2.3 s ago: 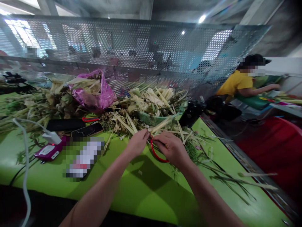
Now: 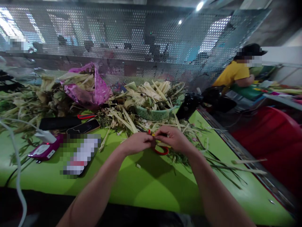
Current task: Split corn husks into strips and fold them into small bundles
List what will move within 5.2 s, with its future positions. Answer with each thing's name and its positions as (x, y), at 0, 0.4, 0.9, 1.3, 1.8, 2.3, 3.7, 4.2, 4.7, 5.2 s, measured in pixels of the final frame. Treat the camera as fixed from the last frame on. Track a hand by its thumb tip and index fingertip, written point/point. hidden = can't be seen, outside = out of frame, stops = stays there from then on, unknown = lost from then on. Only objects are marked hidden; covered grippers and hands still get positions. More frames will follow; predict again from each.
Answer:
bundle of pale corn husk strips: (155, 139) (150, 128) (157, 140) (151, 127) (155, 127) (156, 129) (155, 129) (153, 132) (151, 138) (155, 148)
left hand: (154, 143)/(154, 147) (150, 127)/(150, 132) (156, 142)/(155, 145) (150, 128)/(149, 132) (155, 133)/(157, 131) (148, 134)/(152, 127) (156, 128)/(154, 128) (152, 126)/(151, 126) (153, 132)/(148, 129) (156, 139)/(154, 139)
right hand: (156, 136)/(156, 139) (153, 132)/(153, 134) (157, 136)/(157, 137) (153, 131)/(153, 132) (157, 127)/(155, 128) (160, 128)/(159, 125) (156, 130)/(155, 130) (154, 132)/(155, 134) (155, 132)/(157, 134) (154, 132)/(155, 135)

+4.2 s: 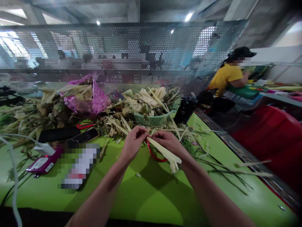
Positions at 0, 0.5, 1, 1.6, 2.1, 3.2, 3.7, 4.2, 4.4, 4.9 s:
bundle of pale corn husk strips: (150, 139) (148, 145) (153, 155) (151, 150) (153, 147) (146, 142) (149, 138) (148, 142) (148, 142) (147, 139)
left hand: (149, 133)/(148, 133) (150, 139)/(146, 136) (154, 145)/(152, 145) (151, 138)/(148, 138) (150, 142)/(148, 138) (147, 137)/(150, 136) (147, 137)/(150, 136) (148, 138)/(152, 137) (149, 138)/(151, 137) (146, 134)/(145, 135)
right hand: (151, 139)/(152, 141) (152, 139)/(155, 140) (151, 139)/(152, 142) (153, 139)/(153, 141) (151, 141)/(151, 138) (150, 139)/(148, 135) (153, 137)/(153, 135) (154, 139)/(151, 136) (154, 137)/(153, 137) (155, 137)/(155, 135)

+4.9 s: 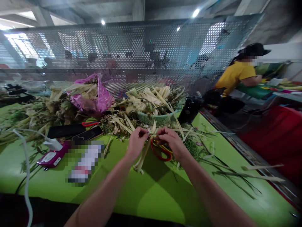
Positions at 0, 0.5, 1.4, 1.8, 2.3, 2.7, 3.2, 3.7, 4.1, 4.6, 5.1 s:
bundle of pale corn husk strips: (151, 137) (152, 138) (150, 142) (151, 145) (152, 143) (151, 142) (153, 145) (153, 143) (154, 143) (154, 135) (153, 135)
left hand: (150, 133)/(148, 134) (154, 134)/(151, 135) (152, 137)/(149, 136) (156, 139)/(155, 138) (155, 137)/(153, 136) (153, 137)/(150, 135) (150, 139)/(152, 135) (150, 136)/(155, 134) (152, 136)/(157, 135) (152, 135)/(155, 135) (150, 135)/(152, 134)

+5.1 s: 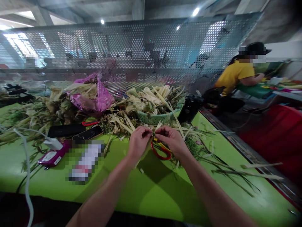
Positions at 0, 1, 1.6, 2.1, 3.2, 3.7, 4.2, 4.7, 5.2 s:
bundle of pale corn husk strips: (153, 134) (151, 136) (153, 132) (153, 133) (157, 131) (151, 128) (146, 128) (136, 127) (130, 125)
scissors with red and yellow handles: (159, 146) (159, 146) (159, 146) (159, 146) (159, 146) (159, 146) (159, 146) (154, 140) (156, 134)
left hand: (150, 134)/(152, 133) (148, 132)/(148, 134) (153, 132)/(151, 133) (157, 133)/(154, 134) (158, 134)/(156, 136) (152, 130)/(150, 132) (148, 128)/(146, 130) (138, 124)/(137, 126) (129, 120)/(129, 121)
right hand: (156, 135)/(157, 133) (158, 132)/(159, 133) (154, 136)/(153, 133) (158, 133)/(159, 132) (163, 128)/(163, 130) (160, 130)/(157, 128) (159, 132)/(157, 134) (163, 145)/(159, 137) (155, 142)/(154, 130)

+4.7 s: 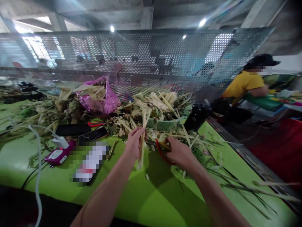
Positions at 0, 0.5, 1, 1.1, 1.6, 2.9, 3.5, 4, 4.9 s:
bundle of pale corn husk strips: (143, 132) (137, 130) (137, 130) (136, 130) (145, 135) (141, 131) (150, 135) (160, 138) (175, 136)
scissors with red and yellow handles: (160, 147) (164, 141) (159, 144) (159, 144) (160, 143) (168, 140) (169, 145) (169, 148) (169, 148)
left hand: (145, 129)/(144, 131) (137, 124)/(136, 126) (136, 123)/(136, 125) (135, 123)/(135, 125) (145, 128)/(143, 130) (143, 127)/(142, 129) (147, 129)/(144, 131) (152, 134)/(150, 131) (166, 142)/(164, 150)
right hand: (169, 153)/(165, 144) (162, 149)/(160, 136) (157, 154)/(156, 138) (157, 154)/(155, 138) (157, 150)/(155, 136) (163, 143)/(162, 137) (161, 143)/(157, 143) (173, 139)/(168, 137) (200, 128)/(195, 129)

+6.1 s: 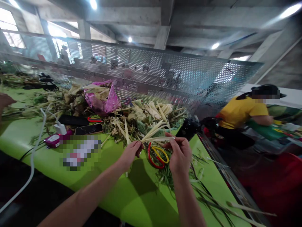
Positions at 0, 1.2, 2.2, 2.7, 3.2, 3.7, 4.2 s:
bundle of pale corn husk strips: (143, 140) (145, 144) (143, 143) (138, 139) (141, 142) (146, 146) (146, 148)
left hand: (142, 141)/(144, 149) (144, 144)/(143, 150) (144, 143)/(145, 148) (138, 138)/(138, 140) (143, 142)/(143, 145) (147, 146)/(147, 144) (147, 146)/(146, 146)
right hand: (171, 138)/(173, 141) (164, 138)/(164, 138) (159, 145)/(163, 147) (155, 146)/(159, 149) (149, 147)/(149, 143) (155, 142)/(155, 144) (150, 145)/(152, 145)

